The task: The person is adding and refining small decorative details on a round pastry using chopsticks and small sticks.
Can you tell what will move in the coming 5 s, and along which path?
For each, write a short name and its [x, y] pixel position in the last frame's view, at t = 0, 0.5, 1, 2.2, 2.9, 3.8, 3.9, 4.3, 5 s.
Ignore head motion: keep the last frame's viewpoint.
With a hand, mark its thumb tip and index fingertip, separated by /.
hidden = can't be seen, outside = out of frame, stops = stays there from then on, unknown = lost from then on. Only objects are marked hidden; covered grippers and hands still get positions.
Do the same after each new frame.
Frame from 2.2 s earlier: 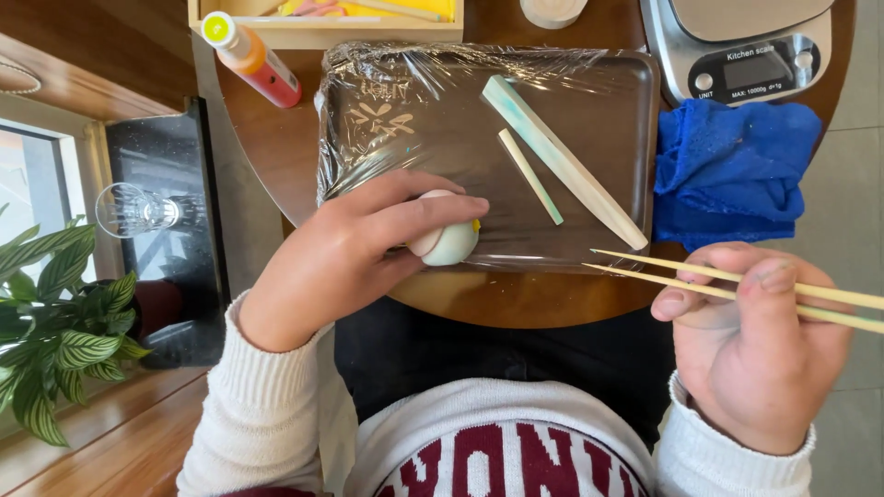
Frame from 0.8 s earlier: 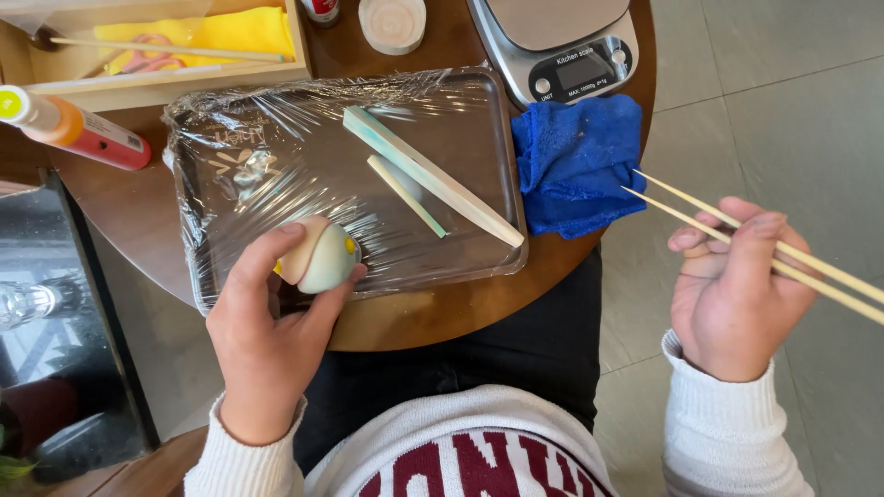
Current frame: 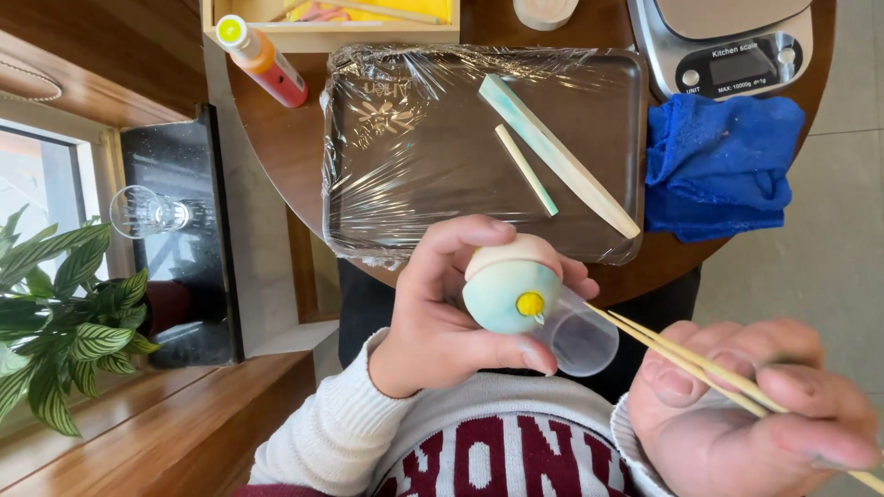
round pink and blue pastry: [512, 283] [519, 289] [466, 196] [532, 267] [538, 281] [536, 289] [535, 291] [535, 292] [522, 279]
small clear plastic cup: [577, 335] [581, 351] hidden [583, 335] [587, 348] [582, 354] [582, 355] [583, 358] [573, 341]
pair of wooden chopsticks: [739, 392] [715, 402] [756, 306] [739, 391] [726, 398] [720, 400] [720, 400] [719, 401] [727, 397]
left hand: [541, 372]/[504, 242] [542, 380]/[516, 245] [484, 220]/[463, 173] [558, 364]/[537, 220] [560, 382]/[544, 232] [556, 388]/[542, 237] [555, 390]/[543, 239] [552, 391]/[541, 240] [546, 375]/[525, 231]
right hand: [848, 457]/[770, 389] [812, 462]/[738, 402] [820, 294]/[750, 276] [814, 425]/[751, 379] [818, 452]/[748, 392] [818, 459]/[745, 404] [816, 458]/[743, 403] [810, 453]/[741, 399] [851, 465]/[772, 405]

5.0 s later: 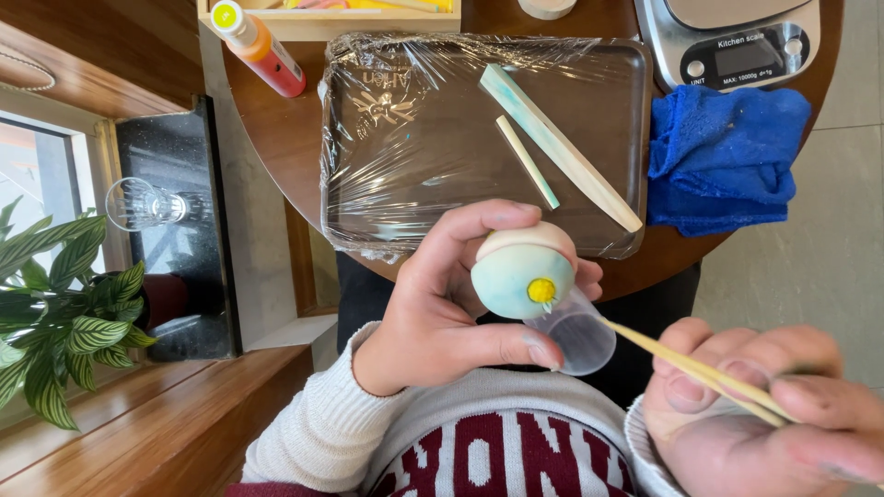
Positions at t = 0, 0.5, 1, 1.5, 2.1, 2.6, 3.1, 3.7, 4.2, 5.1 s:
round pink and blue pastry: [525, 271] [487, 244] [481, 244] [451, 229] [474, 269] stops
small clear plastic cup: [577, 334] [543, 272] [537, 261] [511, 244] [545, 284] stops
pair of wooden chopsticks: [732, 391] [741, 318] [740, 291] [738, 241] [683, 329] [676, 344] [674, 350] stops
left hand: [548, 368]/[529, 221] [531, 310]/[482, 207] [526, 304]/[473, 210] [501, 284]/[439, 199] [520, 336]/[462, 239] [524, 340]/[459, 246] stops
right hand: [859, 460]/[777, 399] [778, 316]/[739, 302] [721, 261]/[685, 270] [618, 219]/[618, 232] [739, 315]/[681, 309] [723, 331]/[675, 327] [723, 339]/[679, 340] [719, 341]/[675, 341] [713, 340]/[679, 337] [711, 337]/[675, 339]

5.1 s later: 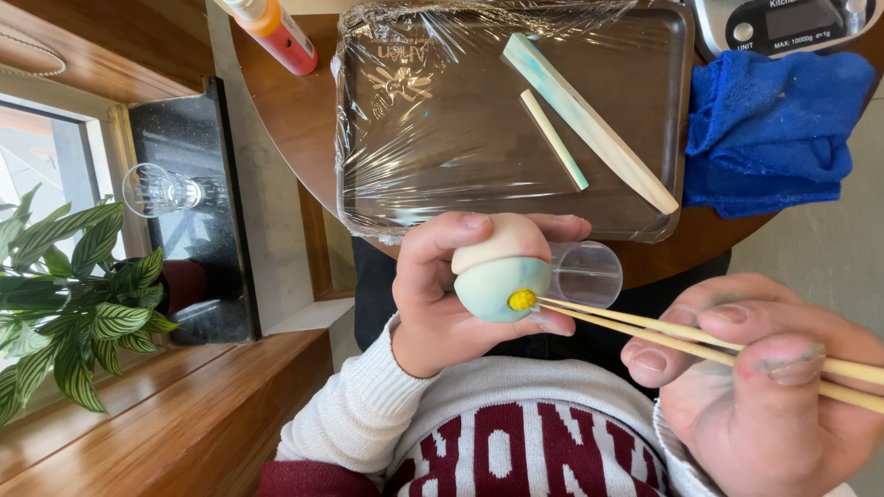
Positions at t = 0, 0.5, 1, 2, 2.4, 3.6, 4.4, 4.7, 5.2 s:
round pink and blue pastry: [501, 268] [500, 272] [499, 278] [497, 282] [497, 283] [488, 279] [463, 183] [469, 168] [457, 165]
small clear plastic cup: [584, 275] [586, 277] [588, 281] [589, 283] [588, 282] [575, 271] [504, 185] [506, 174] [494, 175]
pair of wooden chopsticks: [718, 347] [717, 347] [719, 347] [716, 350] [714, 349] [713, 346] outside outside outside
left hand: [555, 338]/[488, 238] [557, 343]/[484, 241] [557, 353]/[482, 245] [556, 357]/[478, 252] [559, 357]/[478, 253] [553, 345]/[470, 250] [501, 217]/[457, 151] [491, 197]/[463, 137] [477, 193]/[459, 133]
right hand: [769, 337]/[724, 338] [775, 338]/[721, 339] [777, 336]/[721, 340] [764, 337]/[714, 341] [757, 335]/[704, 342] [770, 322]/[721, 344] outside outside outside

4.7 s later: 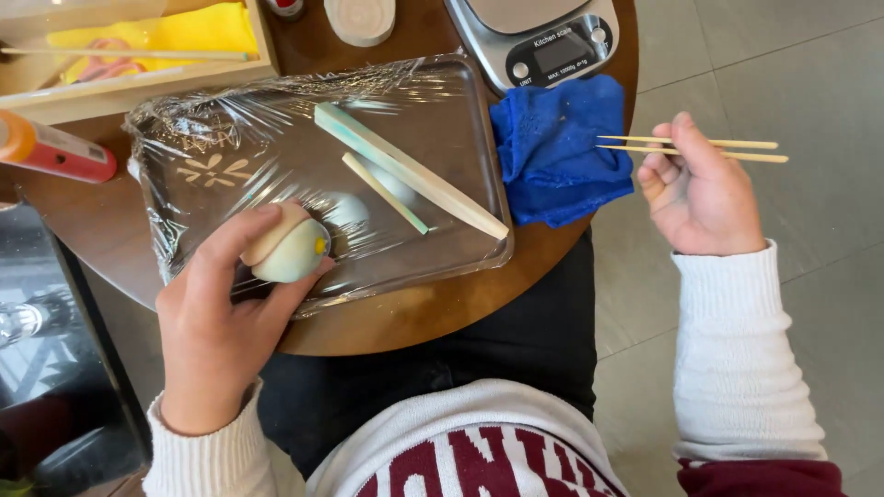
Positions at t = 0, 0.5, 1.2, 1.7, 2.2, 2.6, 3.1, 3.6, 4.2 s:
round pink and blue pastry: [287, 243] [271, 244] [270, 243] [254, 239] [345, 400] [374, 422] [384, 418] [384, 422] [385, 428]
small clear plastic cup: [329, 239] [315, 243] [313, 252] [295, 263] [401, 473] outside [410, 494] [410, 496] outside
pair of wooden chopsticks: [693, 148] [701, 150] [630, 257] [673, 163] [663, 393] [603, 456] [592, 466] stops
left hand: [324, 263]/[267, 216] [307, 264]/[259, 215] [321, 273]/[248, 204] [314, 271]/[240, 199] outside/[350, 319] outside/[388, 341] outside/[400, 342] outside/[402, 347] outside/[402, 350]
right hand: [685, 117]/[667, 131] [695, 120]/[674, 133] [596, 223]/[605, 210] [668, 132]/[646, 145] [769, 461]/[705, 401] [622, 435]/[672, 493] [618, 453]/outside outside/[635, 459] outside/[634, 463]

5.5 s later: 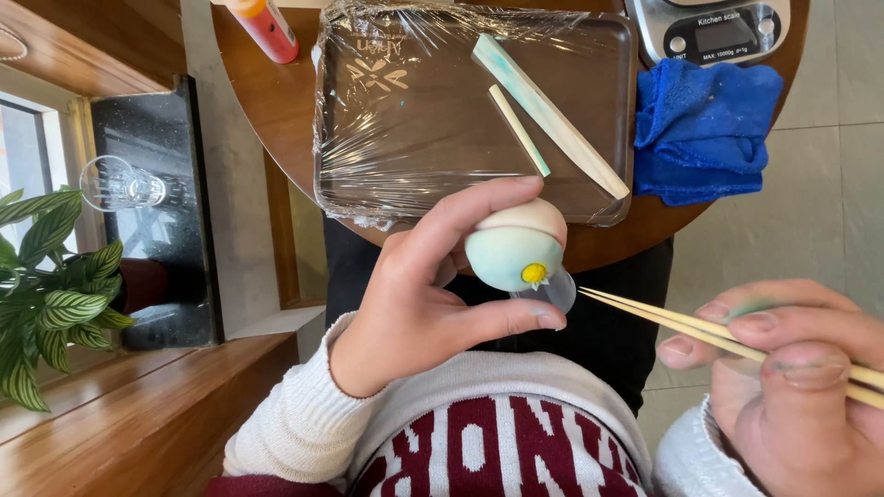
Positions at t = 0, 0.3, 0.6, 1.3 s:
small clear plastic cup: [551, 291] [563, 290] [573, 286] [577, 287]
left hand: [554, 326]/[528, 188] [561, 325]/[527, 192] [570, 327]/[528, 193] [573, 329]/[530, 196]
right hand: [814, 338]/[753, 343] [807, 338]/[755, 348] [788, 331]/[751, 351] [795, 334]/[738, 347]

